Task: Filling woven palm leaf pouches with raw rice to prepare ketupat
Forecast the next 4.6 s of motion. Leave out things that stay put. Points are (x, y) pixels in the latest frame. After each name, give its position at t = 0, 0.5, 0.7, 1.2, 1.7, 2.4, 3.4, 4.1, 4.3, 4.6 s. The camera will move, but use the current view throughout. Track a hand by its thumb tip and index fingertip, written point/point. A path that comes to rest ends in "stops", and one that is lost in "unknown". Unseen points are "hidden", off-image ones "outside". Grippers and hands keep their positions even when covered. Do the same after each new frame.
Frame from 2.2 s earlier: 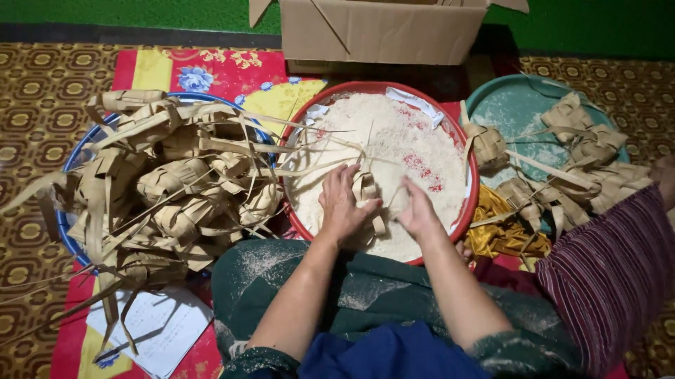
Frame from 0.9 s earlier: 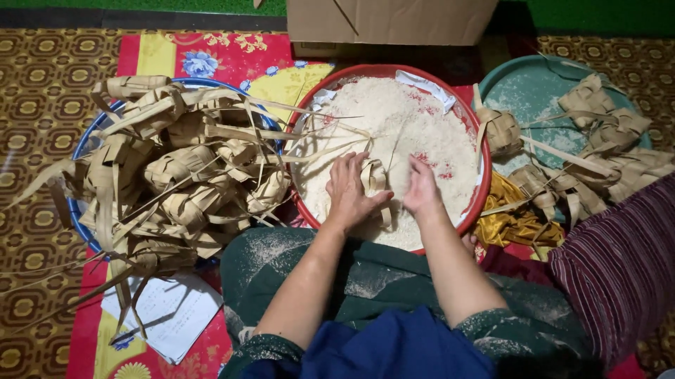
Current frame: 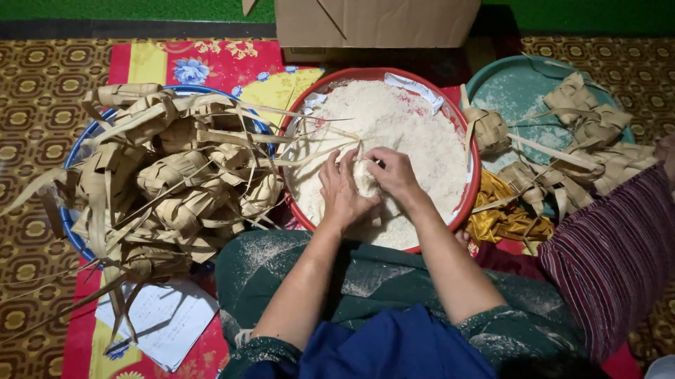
woven palm leaf ketupat pouch: (364, 184) (363, 183) (363, 184) (364, 185) (364, 184) (363, 183) (356, 185) (382, 161) (376, 170) (366, 169)
left hand: (381, 198)/(356, 151) (381, 199)/(358, 144) (384, 193)/(371, 150) (385, 197)/(366, 146) (384, 196)/(361, 144) (385, 197)/(356, 144) (360, 216)/(344, 150) (378, 195)/(322, 133) (395, 209)/(341, 136) (391, 188)/(355, 133)
right hand: (367, 166)/(362, 161) (373, 164)/(370, 157) (369, 172)/(364, 163) (393, 155)/(394, 154) (413, 111)/(394, 113) (382, 164)/(385, 165) (351, 180)/(360, 171) (412, 134)/(410, 134) (401, 153)/(395, 152) (367, 185)/(370, 169)

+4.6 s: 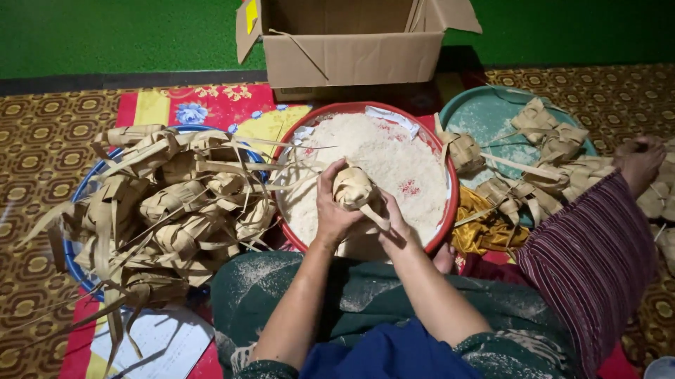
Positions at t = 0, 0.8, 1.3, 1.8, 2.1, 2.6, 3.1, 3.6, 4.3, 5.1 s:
woven palm leaf ketupat pouch: (355, 192) (363, 182) (364, 182) (366, 180) (362, 186) (358, 193) (354, 198) (343, 203) stops
left hand: (378, 207)/(343, 159) (383, 188)/(352, 144) (397, 200)/(354, 146) (388, 187)/(358, 145) (389, 198)/(356, 155) (383, 210)/(346, 162) (374, 231)/(335, 175) (366, 220)/(328, 173) (364, 222)/(331, 173) (363, 214)/(329, 172)
right hand: (358, 208)/(361, 193) (398, 215)/(397, 204) (414, 261)/(407, 251) (378, 203)/(368, 199) (381, 201)/(369, 198) (376, 177)/(370, 181) (350, 190)/(356, 184) (339, 199)/(335, 195) (342, 202)/(339, 192) (336, 208)/(332, 196)

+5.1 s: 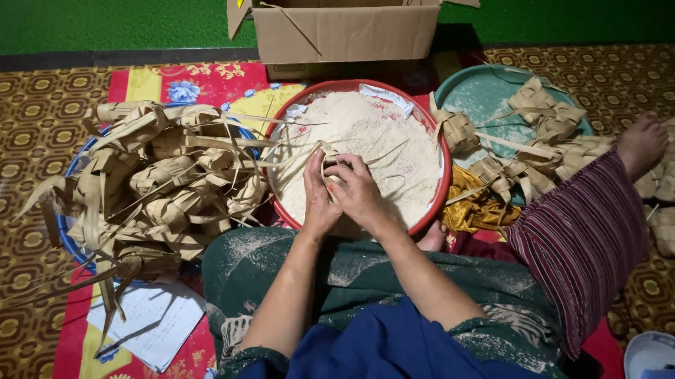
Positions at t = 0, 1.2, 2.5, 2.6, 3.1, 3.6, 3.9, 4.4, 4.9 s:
woven palm leaf ketupat pouch: (335, 179) (340, 184) (347, 180) (348, 180) (352, 177) (349, 176) stops
left hand: (356, 194)/(323, 151) (364, 193)/(331, 147) (365, 185)/(347, 148) (365, 186)/(347, 149) (368, 184)/(348, 150) (367, 180)/(346, 149) (363, 185)/(343, 148) (367, 190)/(347, 146) (356, 184)/(342, 150)
right hand: (329, 186)/(325, 174) (343, 177)/(339, 165) (380, 186)/(387, 179) (400, 181)/(395, 178) (387, 166)/(380, 152) (358, 170)/(348, 161) (359, 169)/(349, 157) (414, 146)/(419, 133) (343, 170)/(343, 161)

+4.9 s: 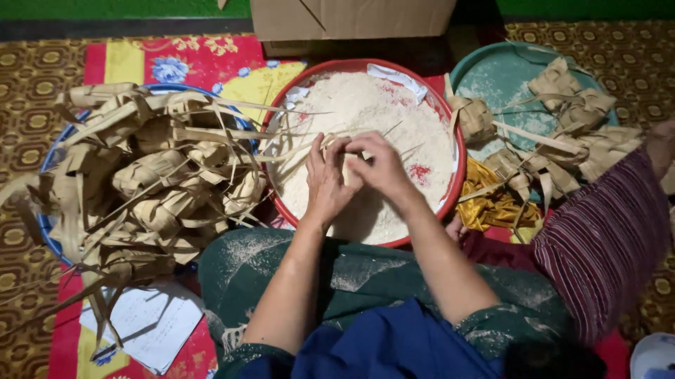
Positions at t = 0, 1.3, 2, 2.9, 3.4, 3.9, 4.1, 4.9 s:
right hand: (346, 161)/(346, 151) (379, 147)/(373, 134) (371, 154)/(377, 135) (368, 198)/(378, 175) (373, 145)/(364, 131) (375, 217)/(377, 195) (363, 186)/(373, 167) (360, 239)/(377, 211)

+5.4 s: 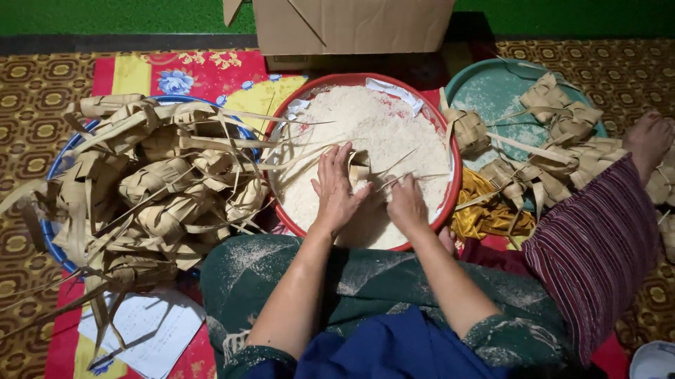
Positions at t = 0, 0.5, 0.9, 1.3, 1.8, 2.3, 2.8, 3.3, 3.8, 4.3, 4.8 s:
right hand: (395, 199)/(388, 181) (442, 153)/(442, 148) (381, 132)/(392, 123) (393, 154)/(389, 147) (428, 98)/(407, 103) (379, 145)/(380, 145) (426, 106)/(409, 112) (419, 121)/(408, 125) (413, 134)/(399, 136) (389, 125)/(380, 127) (390, 164)/(386, 170)

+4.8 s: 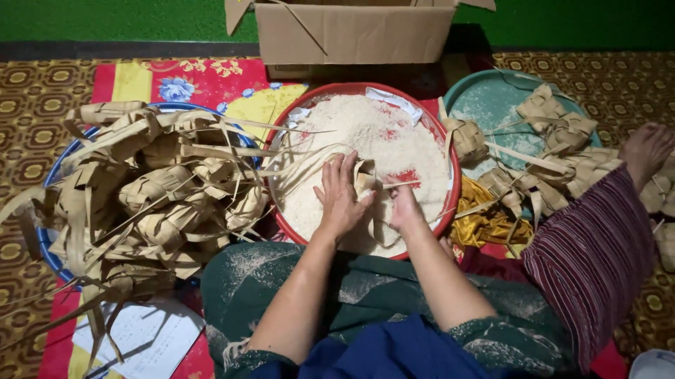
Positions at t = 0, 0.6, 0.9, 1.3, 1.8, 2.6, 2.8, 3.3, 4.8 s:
right hand: (388, 174)/(384, 180) (404, 118)/(392, 120) (363, 175)/(359, 174) (355, 183)/(354, 183) (390, 176)/(388, 161) (398, 151)/(405, 140) (383, 148)/(386, 137) (426, 163)/(409, 160) (349, 169)/(350, 159)

